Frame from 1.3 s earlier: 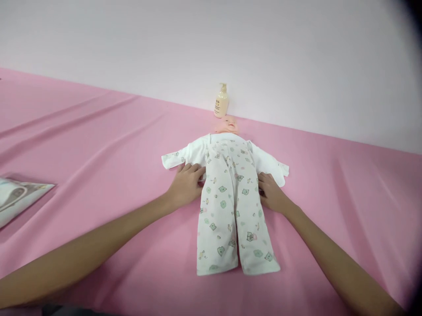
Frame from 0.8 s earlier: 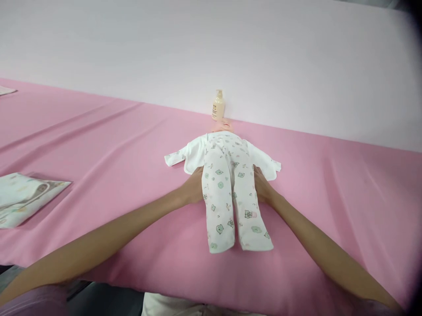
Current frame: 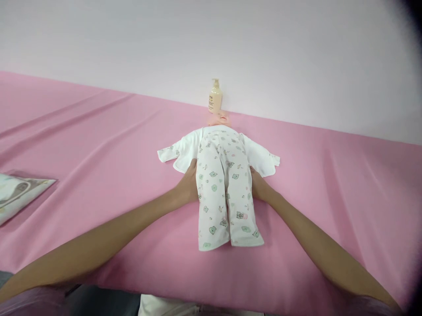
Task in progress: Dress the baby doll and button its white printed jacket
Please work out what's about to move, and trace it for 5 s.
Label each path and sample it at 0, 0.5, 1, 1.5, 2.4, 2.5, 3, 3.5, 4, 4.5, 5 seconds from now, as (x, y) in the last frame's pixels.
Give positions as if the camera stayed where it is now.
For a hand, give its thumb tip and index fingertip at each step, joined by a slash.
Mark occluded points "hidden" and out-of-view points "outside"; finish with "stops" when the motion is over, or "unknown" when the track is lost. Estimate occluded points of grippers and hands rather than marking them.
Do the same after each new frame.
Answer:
white printed baby jacket: (191, 145) (191, 145) (191, 145) (191, 145) (188, 159) (188, 158) (186, 161) (187, 161) (186, 160) (188, 166) (187, 168)
left hand: (215, 188)/(216, 177) (208, 181)/(216, 177) (199, 193)/(202, 194) (188, 199)/(199, 200) (208, 142)/(204, 142) (207, 137)/(204, 138) (199, 149)/(199, 148) (202, 153)/(202, 143) (199, 149)/(201, 139) (202, 144)/(202, 139) (206, 151)/(204, 141)
right hand: (232, 187)/(231, 182) (238, 189)/(238, 190) (239, 192)/(231, 186) (254, 202)/(244, 202) (227, 141)/(230, 139) (226, 138)/(230, 140) (236, 143)/(238, 148) (241, 156)/(237, 150) (243, 154)/(240, 146) (240, 157)/(240, 145) (239, 154)/(238, 147)

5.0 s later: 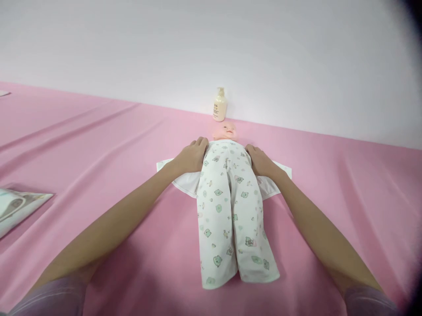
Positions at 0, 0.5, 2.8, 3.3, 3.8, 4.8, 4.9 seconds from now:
white printed baby jacket: (191, 181) (191, 181) (196, 155) (198, 153) (196, 152) (193, 160) (192, 162)
white printed baby pants: (230, 207) (230, 207) (236, 201) (235, 197) (230, 197) (231, 218) (231, 218)
left hand: (212, 161)/(209, 151) (212, 161)/(209, 151) (217, 161)/(225, 166) (218, 155)/(230, 164) (216, 156)/(218, 158) (181, 176)/(173, 182) (177, 171)/(171, 178)

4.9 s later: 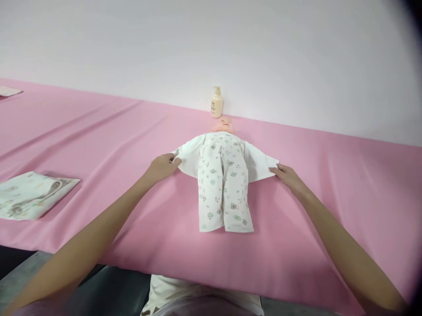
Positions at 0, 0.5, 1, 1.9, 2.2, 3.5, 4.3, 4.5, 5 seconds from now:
white printed baby jacket: (192, 154) (214, 148) (213, 164) (216, 152) (218, 152) (220, 161) (225, 156) (223, 158) (223, 161)
left hand: (180, 161)/(175, 167) (217, 169)/(214, 156) (202, 177)/(203, 168) (199, 179)/(196, 176) (201, 175)/(199, 173) (245, 140)/(242, 139) (222, 143)/(219, 143) (220, 154)/(220, 151) (226, 157)/(224, 153)
right hand: (269, 168)/(278, 174) (224, 172)/(231, 173) (202, 150)/(209, 149) (222, 164)/(230, 171) (217, 167)/(228, 178) (229, 171)/(228, 173) (231, 154)/(236, 157) (221, 150)/(230, 155) (230, 148)/(235, 154)

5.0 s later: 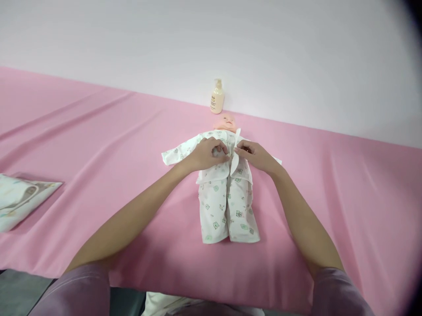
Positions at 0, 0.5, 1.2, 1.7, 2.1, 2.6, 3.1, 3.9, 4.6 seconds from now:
right hand: (234, 149)/(240, 156) (235, 151)/(241, 156) (237, 154)/(235, 154) (232, 156)/(232, 153) (231, 157)/(235, 153) (233, 151)/(233, 152) (225, 157)/(233, 150) (224, 154)/(234, 154) (226, 153)/(229, 151)

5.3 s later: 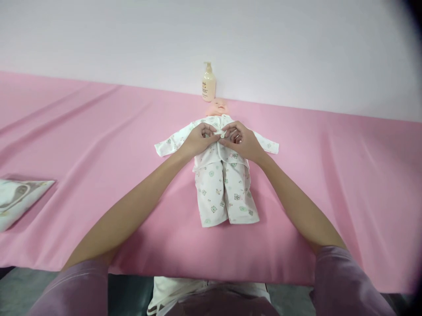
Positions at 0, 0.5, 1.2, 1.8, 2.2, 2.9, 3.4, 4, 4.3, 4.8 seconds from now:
left hand: (221, 137)/(216, 132) (216, 166)/(214, 157) (214, 149)/(212, 150) (220, 129)/(218, 131) (222, 125)/(215, 132) (221, 123)/(212, 131) (220, 123)/(213, 131) (219, 127)/(218, 125) (220, 128)/(218, 130) (221, 126)/(218, 130)
right hand: (217, 142)/(224, 132) (229, 161)/(228, 161) (231, 147)/(232, 148) (221, 126)/(228, 130) (223, 124)/(230, 127) (222, 130)/(224, 124) (219, 126)/(224, 125) (221, 128)/(223, 125) (221, 127)/(224, 124) (219, 125)/(223, 123)

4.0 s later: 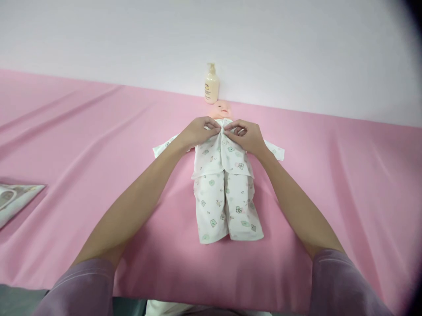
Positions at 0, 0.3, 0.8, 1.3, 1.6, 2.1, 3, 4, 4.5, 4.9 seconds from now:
left hand: (221, 131)/(220, 130) (222, 133)/(221, 135) (224, 131)/(220, 135) (227, 131)/(223, 134) (224, 128)/(222, 133) (215, 123)/(218, 118) (220, 118)/(223, 120) (219, 119)/(221, 120) (220, 121)/(222, 121) (220, 117)/(219, 124)
right hand: (224, 133)/(226, 130) (223, 132)/(227, 128) (221, 130)/(226, 128) (220, 130)/(226, 130) (220, 129)/(226, 130) (226, 122)/(224, 119) (221, 120)/(227, 118) (219, 122)/(226, 120) (219, 121)/(226, 122) (219, 123)/(224, 123)

